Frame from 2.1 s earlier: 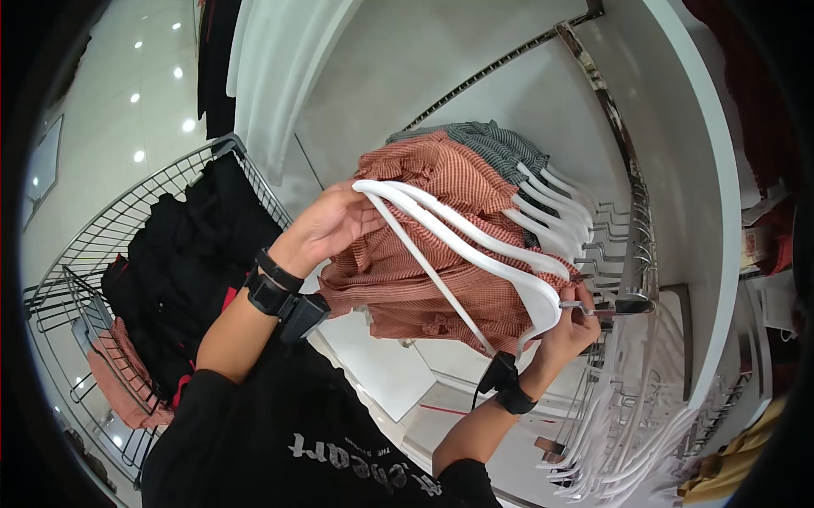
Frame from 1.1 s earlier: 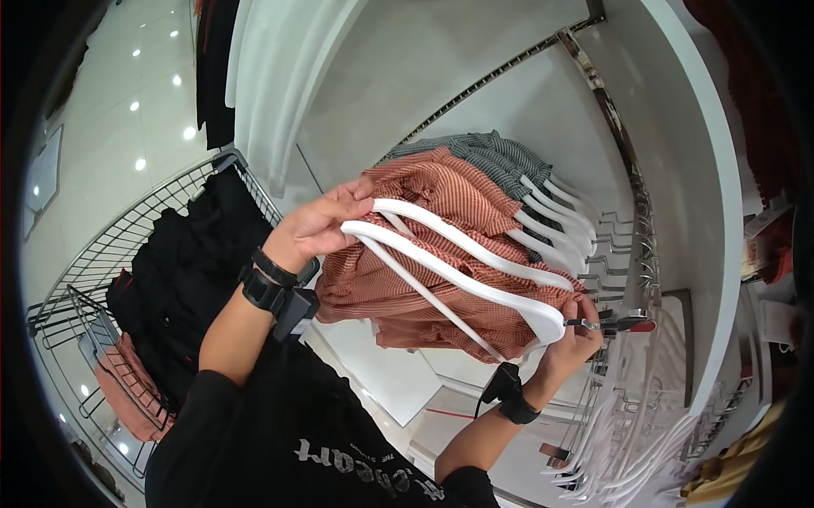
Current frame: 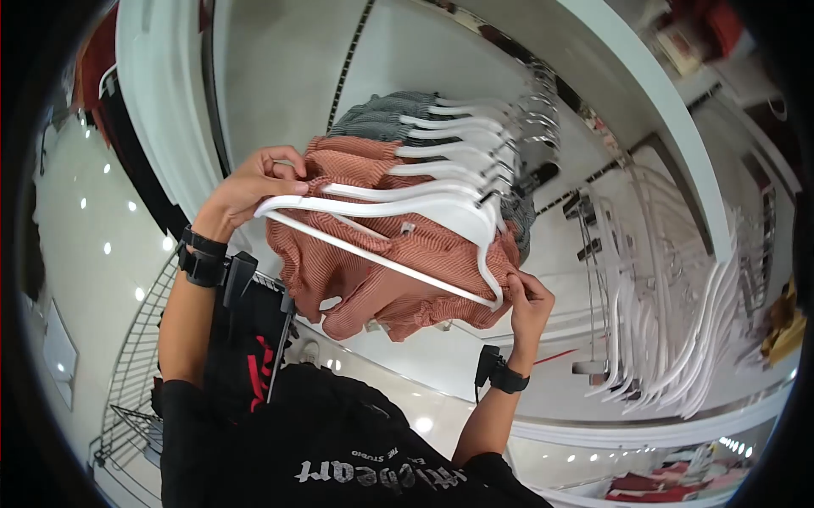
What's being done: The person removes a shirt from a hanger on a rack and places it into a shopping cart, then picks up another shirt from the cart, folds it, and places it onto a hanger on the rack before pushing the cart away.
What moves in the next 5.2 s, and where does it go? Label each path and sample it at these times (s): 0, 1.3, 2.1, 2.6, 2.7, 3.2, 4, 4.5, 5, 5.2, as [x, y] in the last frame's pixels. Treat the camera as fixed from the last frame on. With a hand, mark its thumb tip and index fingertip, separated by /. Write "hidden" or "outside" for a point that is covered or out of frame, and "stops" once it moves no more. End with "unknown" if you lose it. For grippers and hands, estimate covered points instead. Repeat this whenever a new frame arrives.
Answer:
white plastic hanger: [445, 213] [446, 199] [462, 198] [458, 188] stops
red gingham shirt: [203, 473] [203, 473] [203, 473] [203, 473] [203, 473] [199, 474] [138, 457] [367, 421] [394, 400] [395, 396]
metal shopping cart: [210, 356] [209, 393] [202, 408] stops
left hand: [306, 186]/[300, 175] [283, 379]/[273, 365] [281, 375]/[276, 359] [154, 425]/[159, 423] [136, 437]/[145, 435] [188, 463]/[162, 447] [146, 506]/[125, 477] [259, 372]/[282, 355] [307, 357]/[325, 343] [345, 415]/[332, 361]
right hand: [510, 276]/[511, 271] [499, 305]/[498, 304] [493, 303]/[492, 300] [417, 379]/[415, 375] [407, 392]/[403, 387] [377, 384]/[372, 383] [341, 365]/[338, 352] [403, 419]/[401, 388] [453, 376]/[433, 361] [442, 377]/[424, 367]

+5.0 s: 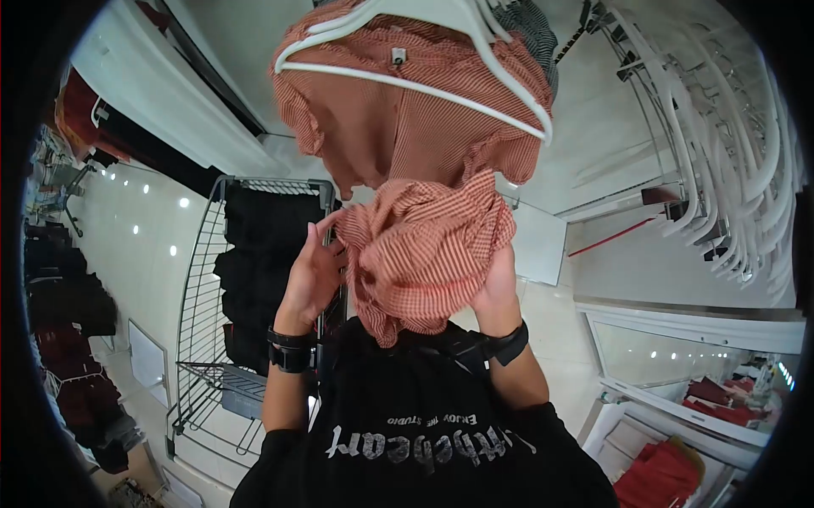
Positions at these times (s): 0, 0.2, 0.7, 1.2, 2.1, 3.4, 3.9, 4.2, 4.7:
red gingham shirt: [422, 254] [422, 248] [351, 271] [291, 306] [321, 210] [344, 228] [326, 228] [363, 217] [363, 232]
left hand: [320, 225]/[345, 211] [368, 282]/[349, 223] [294, 268]/[303, 252] [230, 271]/[239, 262] [202, 227]/[227, 175] [313, 196]/[337, 183] [258, 201]/[273, 186] [257, 214]/[259, 212] [231, 230]/[224, 209]
right hand: [492, 215]/[463, 198] [477, 215]/[449, 201] [395, 265]/[390, 246] [386, 332]/[364, 315] [388, 284]/[387, 261] [370, 222]/[347, 188] [399, 217]/[393, 229] [463, 156]/[434, 153] [516, 145]/[513, 167]

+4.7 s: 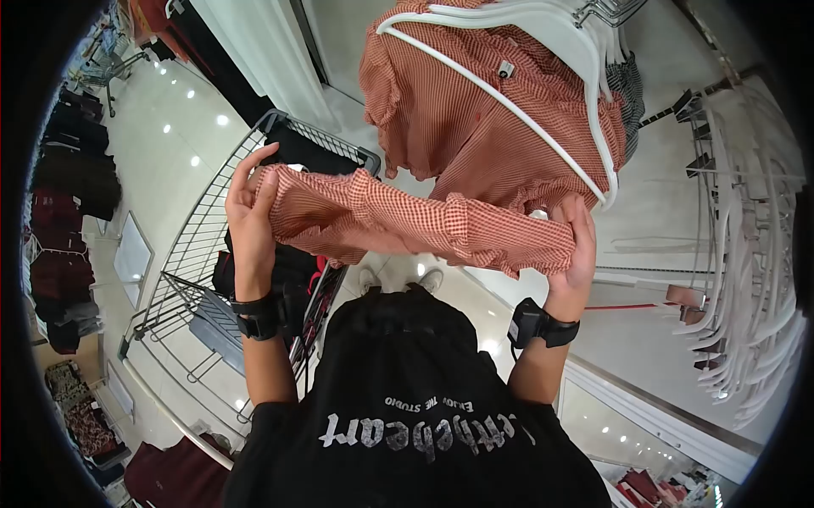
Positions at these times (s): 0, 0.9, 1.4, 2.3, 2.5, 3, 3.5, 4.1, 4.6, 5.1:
white plastic hanger: [562, 36] [562, 36] [562, 36] [562, 36] [562, 36] [515, 11] [495, 31] [494, 42] [548, 41] [540, 51]
red gingham shirt: [413, 226] [474, 250] [493, 224] [525, 195] [512, 174] [470, 108] [458, 113] [450, 127] [487, 130] [505, 158]
left hand: [275, 170]/[275, 145] [515, 251]/[533, 219] [472, 184]/[481, 159] [450, 135]/[451, 113] [424, 105]/[415, 70] [373, 55]/[353, 6] [351, 76]/[379, 51] [357, 62]/[365, 60] [395, 27]/[414, 4] [441, 43]/[442, 9]
right hand: [581, 199]/[570, 218] [488, 239]/[516, 216] [558, 248]/[559, 227] [633, 169]/[646, 159] [625, 145]/[636, 133] [599, 31]/[647, 20] [576, 31]/[592, 35] [572, 40]/[576, 48] [590, 161]/[596, 145] [581, 209]/[585, 197]

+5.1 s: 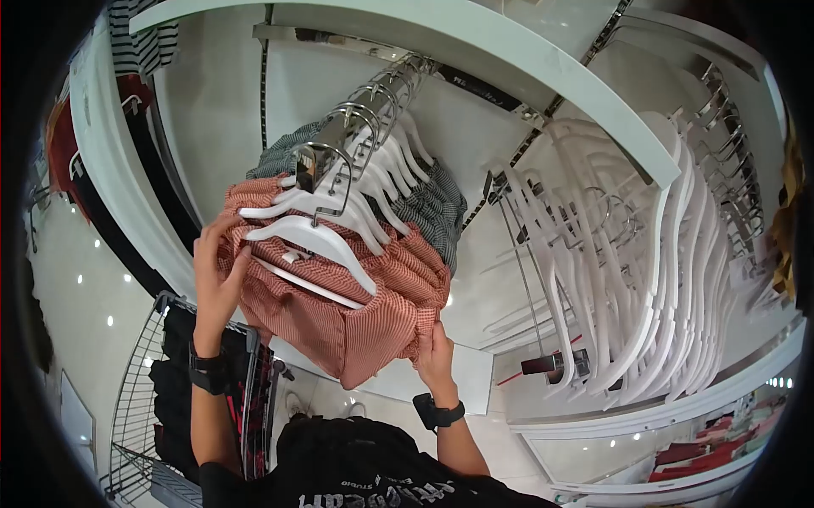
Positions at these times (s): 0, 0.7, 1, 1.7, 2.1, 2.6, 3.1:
white plastic hanger: [313, 237] [322, 248] [331, 252] [312, 240] stops
red gingham shirt: [333, 320] [328, 334] [316, 332] [312, 310] stops
metal shopping cart: [184, 394] [184, 394] [184, 394] [177, 409] [184, 433] [185, 453] outside
left hand: [246, 253]/[239, 223] [201, 297]/[208, 269] [194, 268]/[204, 262] [245, 403]/[235, 387] [248, 454]/[237, 444] [250, 464]/[244, 457] unknown
right hand: [419, 331]/[422, 318] [472, 294]/[466, 295] [488, 317]/[484, 316] [362, 384]/[364, 378] [331, 411]/[330, 405] [320, 438]/[319, 434] [256, 492]/[248, 488]

